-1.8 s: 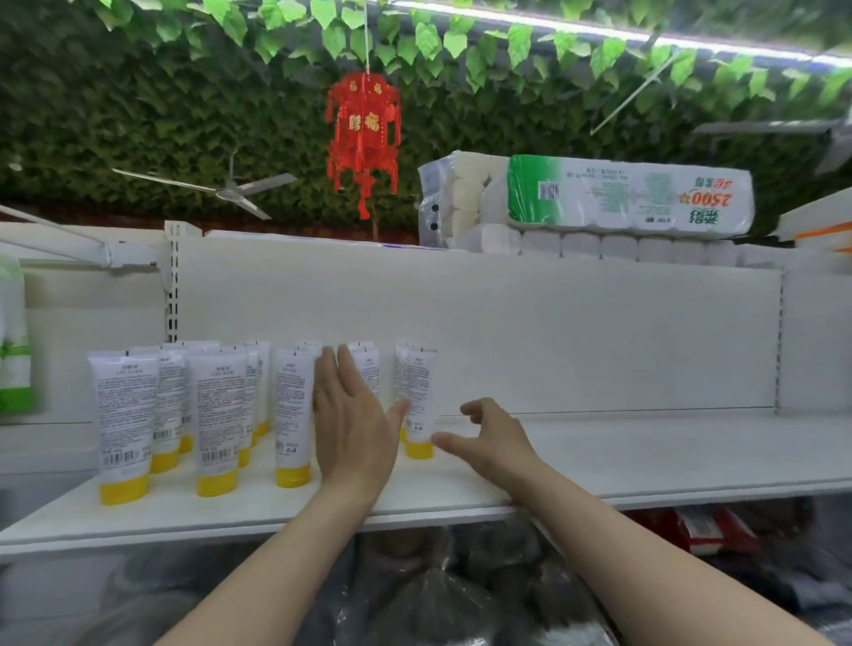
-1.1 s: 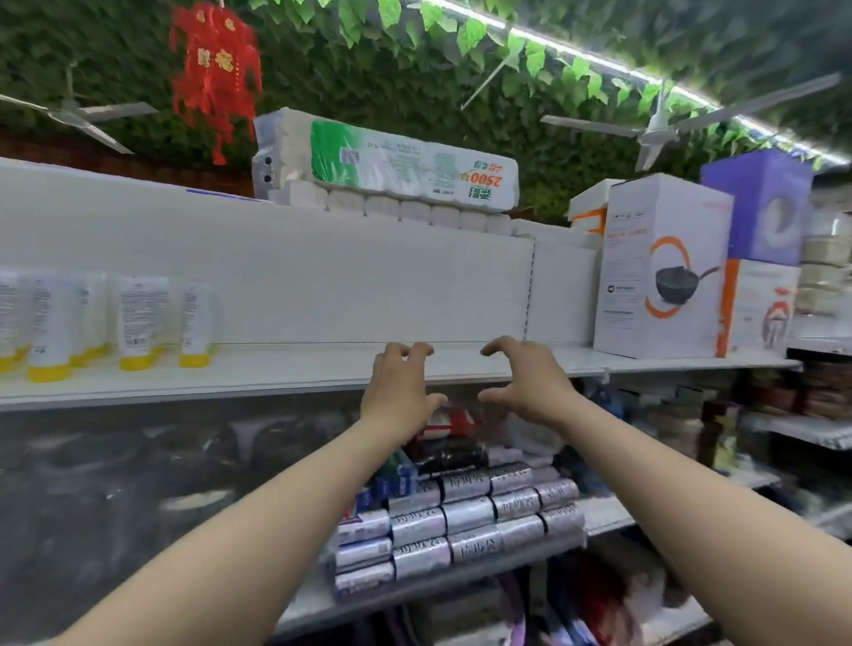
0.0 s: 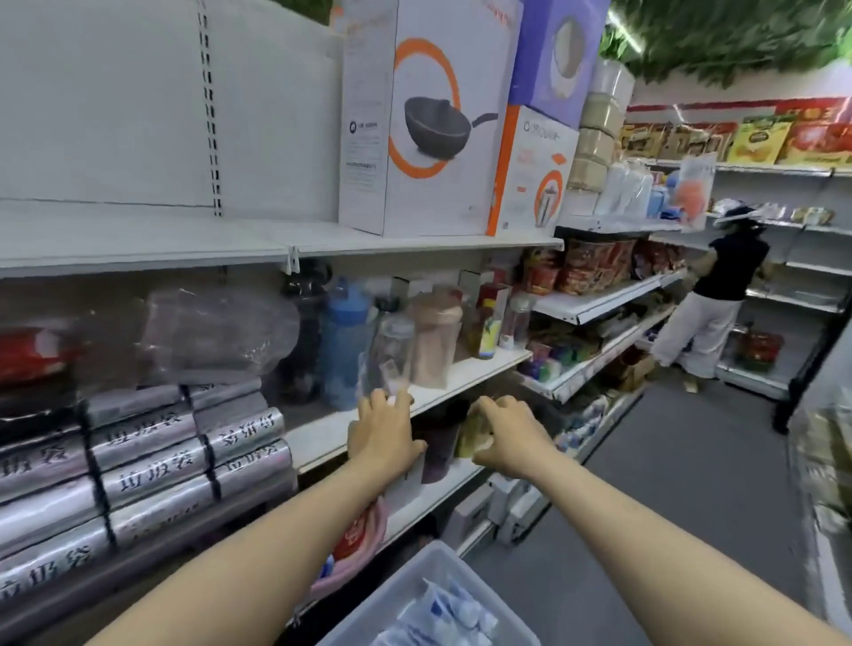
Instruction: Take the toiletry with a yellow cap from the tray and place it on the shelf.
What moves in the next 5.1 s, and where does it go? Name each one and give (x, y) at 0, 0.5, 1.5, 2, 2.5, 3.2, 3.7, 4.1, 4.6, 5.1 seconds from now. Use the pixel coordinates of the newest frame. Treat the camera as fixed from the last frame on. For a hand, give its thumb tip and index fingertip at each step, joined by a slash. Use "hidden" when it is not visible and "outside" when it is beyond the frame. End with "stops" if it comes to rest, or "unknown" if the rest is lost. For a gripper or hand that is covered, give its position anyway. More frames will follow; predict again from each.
white tube with yellow cap: hidden (379, 641) outside outside (333, 638) hidden hidden hidden hidden hidden
left hand: (427, 442)/(409, 401) (392, 540)/(367, 518) outside outside (348, 629)/outside outside unknown
right hand: (472, 455)/(472, 411) (432, 530)/(427, 501) outside outside outside outside unknown

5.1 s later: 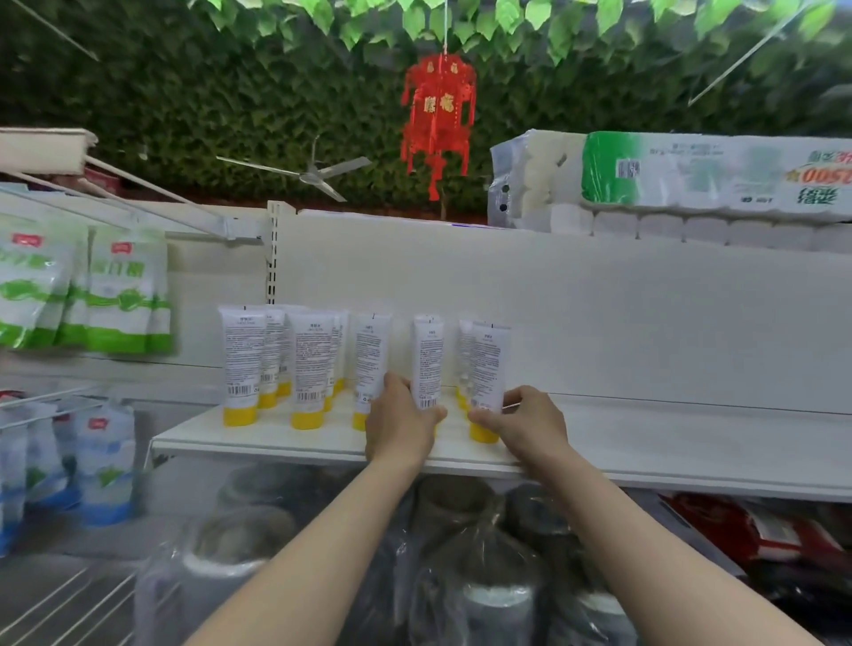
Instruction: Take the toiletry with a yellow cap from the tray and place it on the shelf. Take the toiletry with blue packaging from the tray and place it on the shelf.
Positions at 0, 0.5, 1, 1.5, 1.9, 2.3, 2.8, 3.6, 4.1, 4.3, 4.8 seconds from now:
left hand: (444, 405)/(414, 393) (446, 403)/(399, 382) (767, 480)/(696, 414) outside outside outside outside outside outside outside outside
right hand: (468, 411)/(496, 404) (482, 419)/(516, 392) outside/(847, 444) outside outside outside outside outside outside outside outside

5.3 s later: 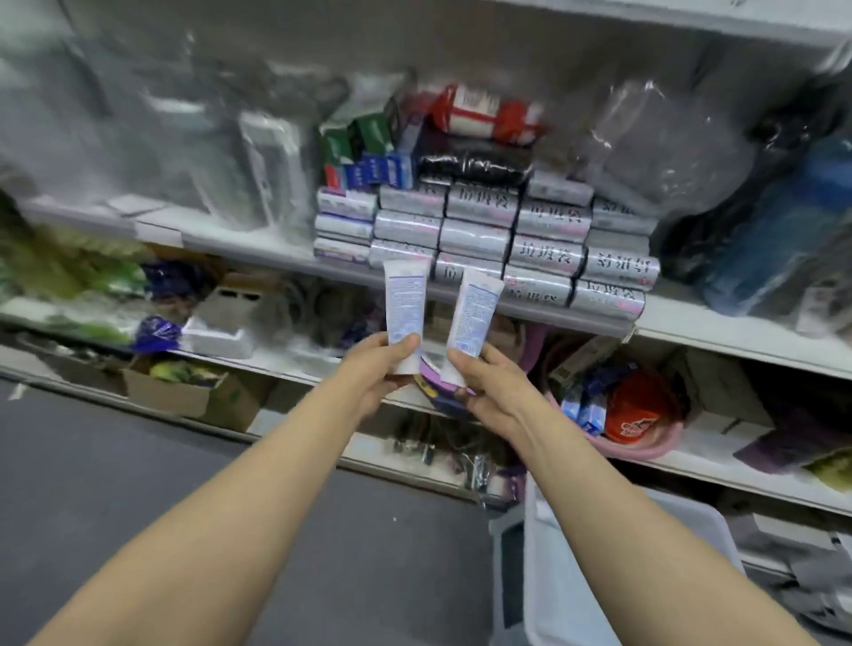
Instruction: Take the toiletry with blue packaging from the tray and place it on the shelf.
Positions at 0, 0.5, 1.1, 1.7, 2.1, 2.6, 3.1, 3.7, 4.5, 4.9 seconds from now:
blue and white tube: (406, 313) outside outside outside outside outside outside outside outside outside
blue and white tube: (470, 325) outside outside outside outside outside outside stops
left hand: (418, 341)/(417, 339) (278, 22)/(281, 18) outside outside outside outside outside outside outside outside
right hand: (445, 359)/(447, 346) (325, 40)/(331, 34) outside outside outside outside outside outside outside outside

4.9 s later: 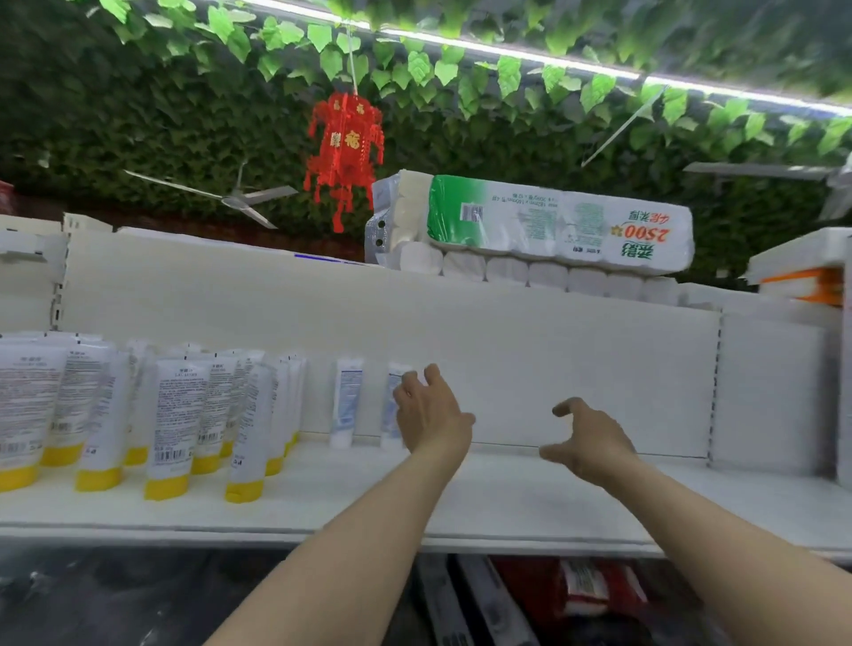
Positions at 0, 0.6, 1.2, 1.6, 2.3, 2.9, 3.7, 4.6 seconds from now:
left hand: (470, 412)/(431, 369) outside outside outside outside outside outside outside
right hand: (542, 449)/(558, 412) outside outside outside outside outside outside outside

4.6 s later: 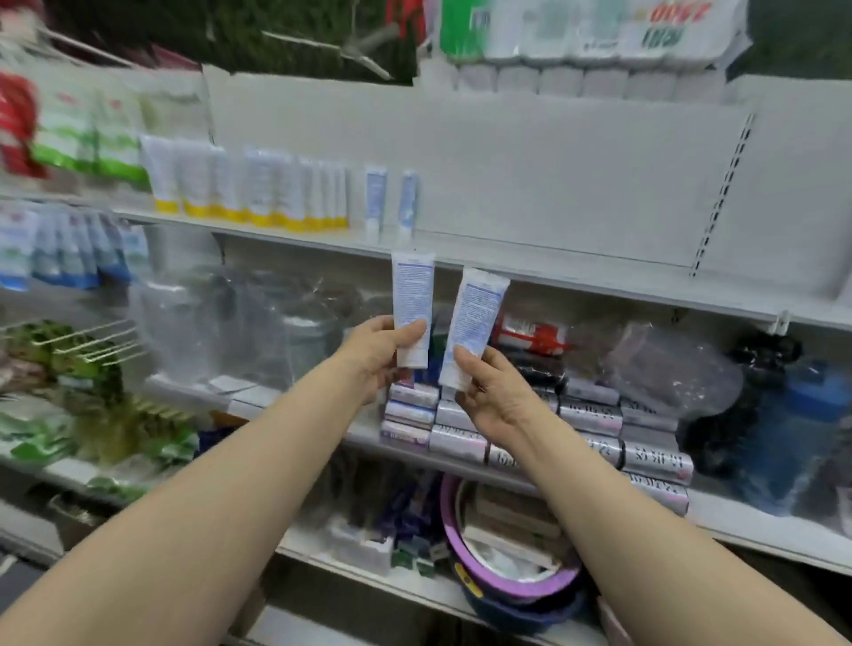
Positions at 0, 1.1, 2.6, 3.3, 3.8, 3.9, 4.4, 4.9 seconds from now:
blue and white tube: (413, 308) (371, 192) (365, 194) (362, 193) stops
blue and white tube: (473, 326) (428, 180) (430, 200) (430, 199) (428, 199) (428, 199) (422, 195) (413, 189)
left hand: (428, 324)/(418, 324) (381, 208)/(369, 206) (376, 219)/(363, 214) (374, 218)/(359, 209) (374, 218)/(359, 209) (373, 218)/(359, 209) (378, 201)/(346, 174) (414, 186)/(392, 142)
right hand: (451, 352)/(456, 343) (421, 204)/(435, 202) (431, 227)/(449, 225) (431, 227)/(450, 225) (431, 227)/(449, 225) (431, 227)/(448, 225) (426, 222)/(448, 227) (480, 226)/(511, 208)

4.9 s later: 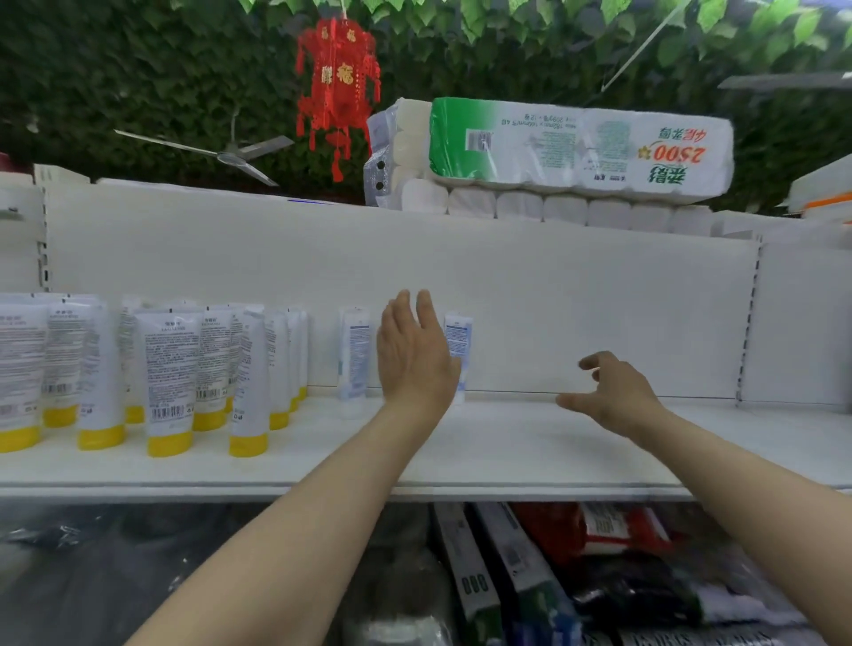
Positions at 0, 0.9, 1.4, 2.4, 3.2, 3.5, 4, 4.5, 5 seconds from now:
blue and white tube: hidden hidden outside outside outside outside outside outside (575, 467)
blue and white tube: hidden hidden outside outside outside outside outside outside (638, 458)
left hand: (457, 350)/(418, 288) outside outside outside outside outside outside outside (534, 472)/(487, 454)
right hand: (558, 399)/(584, 365) outside outside outside outside outside outside outside (586, 492)/(565, 468)

